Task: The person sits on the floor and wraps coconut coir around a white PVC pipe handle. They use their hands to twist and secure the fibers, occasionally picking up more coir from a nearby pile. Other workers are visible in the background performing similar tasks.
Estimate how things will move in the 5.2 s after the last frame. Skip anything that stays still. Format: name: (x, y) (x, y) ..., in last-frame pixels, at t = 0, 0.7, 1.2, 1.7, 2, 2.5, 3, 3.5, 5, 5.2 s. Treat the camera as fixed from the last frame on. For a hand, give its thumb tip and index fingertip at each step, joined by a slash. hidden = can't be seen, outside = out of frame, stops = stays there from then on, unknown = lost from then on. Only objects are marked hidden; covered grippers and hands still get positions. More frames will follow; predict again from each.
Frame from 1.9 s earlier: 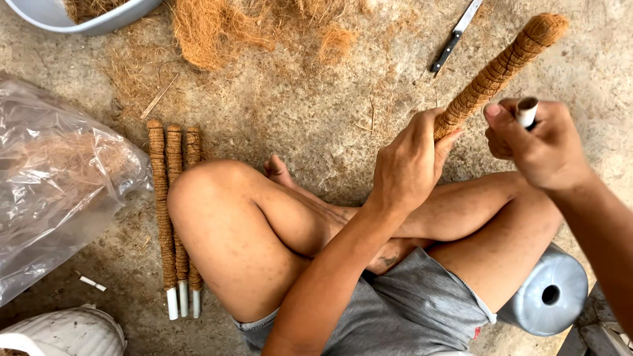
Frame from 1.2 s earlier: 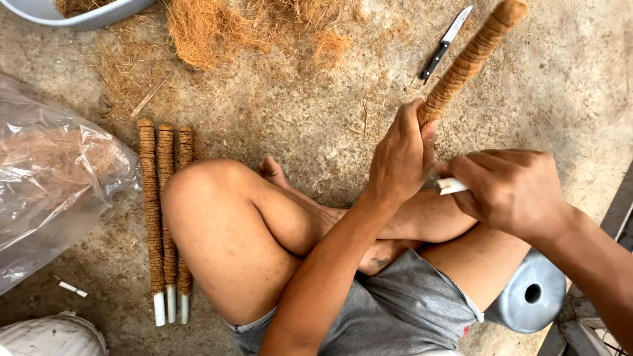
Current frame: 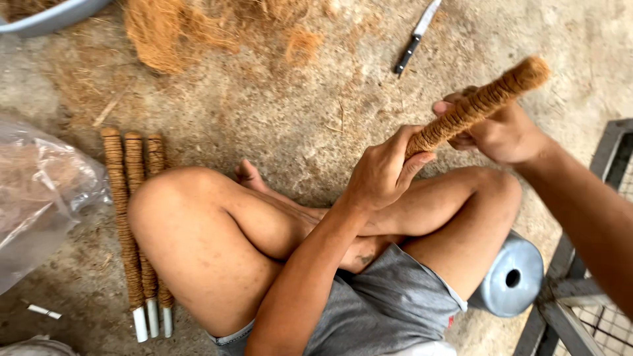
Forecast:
coir-wrapped PVC pole: (440, 131) (384, 90) (522, 138) (484, 199) (440, 137) (388, 101) (386, 96) hidden (387, 93) (388, 96)
white tube spool of black thread: (445, 143) (451, 176) (417, 213) (468, 126) (460, 125) (447, 123) (415, 176) (412, 175) (446, 152) (415, 174)
left hand: (432, 154)/(423, 131) (379, 112)/(380, 100) (449, 171)/(444, 153) (471, 213)/(461, 190) (437, 164)/(429, 143) (389, 126)/(385, 112) (384, 122)/(376, 105) (435, 195)/(434, 168) (385, 121)/(382, 110) (386, 119)/(385, 111)
right hand: (439, 116)/(462, 141) (426, 158)/(446, 182) (455, 169)/(452, 168) (444, 149)/(471, 156) (442, 131)/(445, 136) (419, 116)/(427, 148) (403, 164)/(420, 170) (422, 168)/(439, 158) (421, 144)/(431, 166) (409, 166)/(410, 163)

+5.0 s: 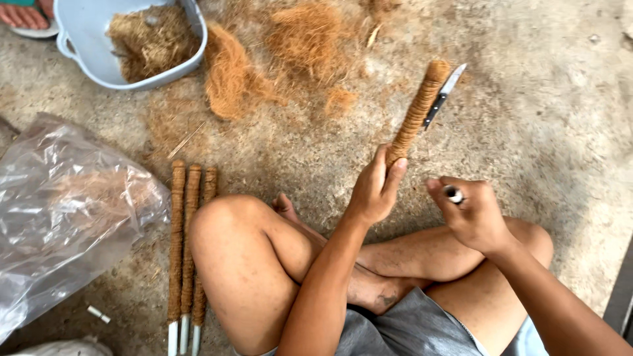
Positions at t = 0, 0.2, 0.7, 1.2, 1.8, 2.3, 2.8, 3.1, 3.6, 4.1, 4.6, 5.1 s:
coir-wrapped PVC pole: (404, 141) (404, 144) (430, 177) (459, 213) (404, 151) (395, 146) (432, 195) (458, 230) (421, 167) (392, 145) (367, 143) (366, 166)
white tube spool of black thread: (454, 195) (425, 212) (401, 202) (457, 174) (449, 163) (405, 201) (414, 202) (432, 191) (435, 171) (398, 153) (389, 150) (389, 162)
left hand: (400, 163)/(399, 156) (401, 162)/(402, 157) (436, 221)/(434, 202) (448, 226)/(444, 207) (397, 163)/(401, 159) (392, 158)/(389, 151) (446, 226)/(438, 214) (446, 241)/(439, 222) (425, 180)/(418, 169) (393, 165)/(383, 156) (349, 164)/(335, 149) (390, 134)/(371, 123)
right hand: (431, 185)/(441, 207) (419, 203)/(421, 202) (416, 206)/(429, 195) (441, 190)/(451, 197) (427, 155)/(433, 180) (409, 195)/(406, 193) (426, 208)/(440, 201) (430, 207)/(459, 213) (418, 165)/(411, 162) (379, 152)/(372, 149) (369, 145)/(368, 142) (372, 164)/(365, 166)

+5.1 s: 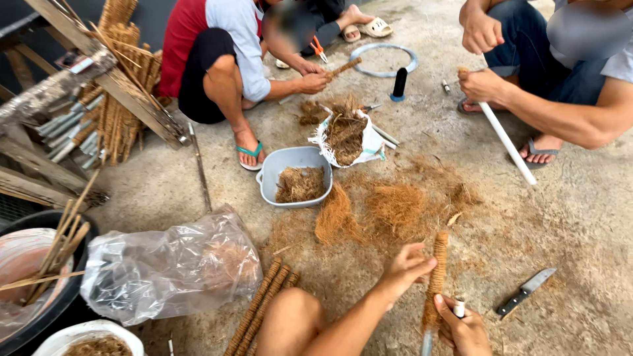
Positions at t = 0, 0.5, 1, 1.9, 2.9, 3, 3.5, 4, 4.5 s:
coir-wrapped PVC pole: (433, 302) (433, 277) (436, 276) (447, 294) (476, 351) outside outside outside (442, 302)
white tube spool of black thread: (459, 308) (452, 308) (462, 316) (495, 314) outside (483, 354) outside (507, 349) (495, 327)
left hand: (436, 262)/(430, 254) (451, 277)/(454, 296) (456, 273)/(449, 294) (456, 307)/(452, 315) outside outside outside outside (454, 316)/(447, 326)
right hand: (439, 302)/(433, 303) (440, 307)/(438, 313) (449, 309)/(451, 313) (478, 300)/(479, 327) (492, 351)/(485, 341) outside/(485, 345) outside (486, 355)/outside (468, 317)/(479, 344)

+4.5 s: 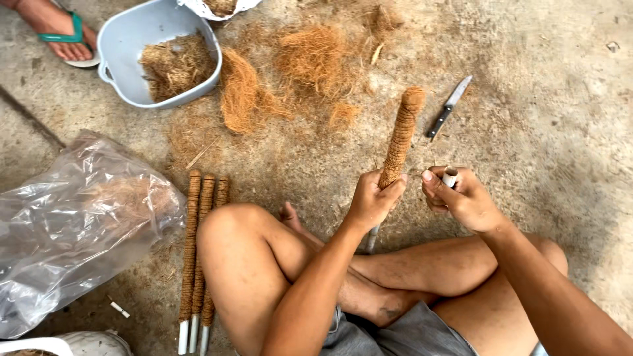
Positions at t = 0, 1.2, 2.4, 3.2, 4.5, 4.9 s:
coir-wrapped PVC pole: (392, 170) (418, 144) (422, 173) (377, 136) (458, 228) (448, 206)
white tube spool of black thread: (450, 178) (405, 197) (483, 176) (452, 154) (430, 175) (468, 161)
left hand: (406, 180)/(400, 191) (408, 171)/(397, 172) (438, 181)/(426, 198) (396, 146)/(390, 156) (453, 228)/(443, 219) (443, 207)/(443, 193)
right hand: (423, 178)/(437, 199) (431, 196)/(428, 186) (455, 170)/(461, 193) (434, 146)/(445, 178) (434, 182)/(458, 183) (442, 171)/(458, 191)

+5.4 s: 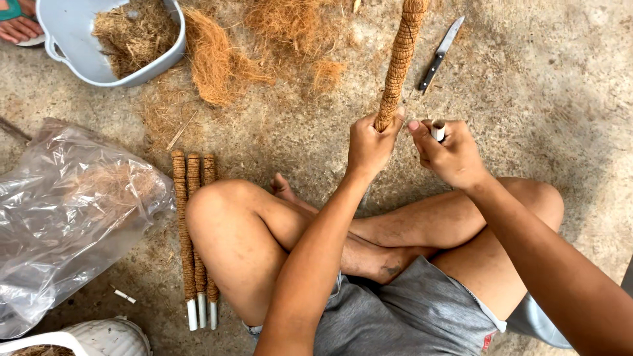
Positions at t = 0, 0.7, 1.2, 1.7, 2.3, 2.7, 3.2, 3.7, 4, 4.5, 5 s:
coir-wrapped PVC pole: (387, 111) (469, 124) (449, 193) (402, 134) (405, 125) (412, 122) (412, 115) (417, 119) (416, 121) (421, 114) (418, 114)
white tube spool of black thread: (438, 132) (394, 179) (437, 156) (427, 120) (431, 140) (435, 138) (431, 135) (439, 134) (436, 140) (441, 133) (437, 134)
left hand: (401, 115)/(394, 137) (436, 154)/(422, 162) (456, 193)/(442, 182) (415, 151)/(411, 158) (408, 146)/(403, 150) (401, 150)/(391, 136) (392, 140)/(389, 138) (392, 137)/(396, 137) (396, 134)/(417, 137) (408, 155)/(400, 132) (401, 142)/(397, 141)
right hand: (413, 127)/(426, 157) (418, 160)/(428, 158) (425, 178)/(448, 185) (413, 138)/(411, 143) (403, 139)/(407, 144) (407, 134)/(417, 152) (405, 133)/(418, 151) (410, 132)/(424, 153) (410, 140)/(416, 152) (415, 134)/(421, 151) (410, 130)/(418, 142)

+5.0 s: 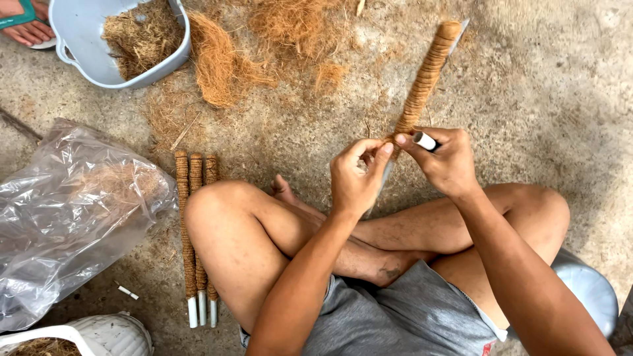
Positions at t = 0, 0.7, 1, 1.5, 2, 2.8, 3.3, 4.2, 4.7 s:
coir-wrapped PVC pole: (408, 121) (421, 131) (427, 139) (431, 150) (429, 131) (413, 134) (412, 136) (426, 135) (426, 130)
white tube spool of black thread: (426, 141) (444, 153) (448, 157) (464, 161) (449, 153) (436, 149) (427, 154) (449, 151) (454, 142)
small tuft of coir fiber: (329, 76) (329, 76) (329, 76) (329, 76) (329, 76) (329, 76) (342, 79) (371, 86) (387, 115)
left hand: (391, 149)/(387, 148) (398, 139)/(415, 155) (421, 160)/(422, 151) (433, 166)/(424, 146) (422, 153)/(417, 136) (411, 155)/(409, 151) (333, 77)/(333, 52) (377, 98)/(374, 79) (381, 120)/(391, 112)
right hand: (399, 137)/(407, 149) (418, 151)/(418, 161) (430, 154)/(431, 169) (447, 153)/(444, 174) (419, 143)/(422, 153) (401, 148)/(416, 158) (396, 154)/(400, 160) (415, 156)/(432, 158) (414, 148)/(426, 151)

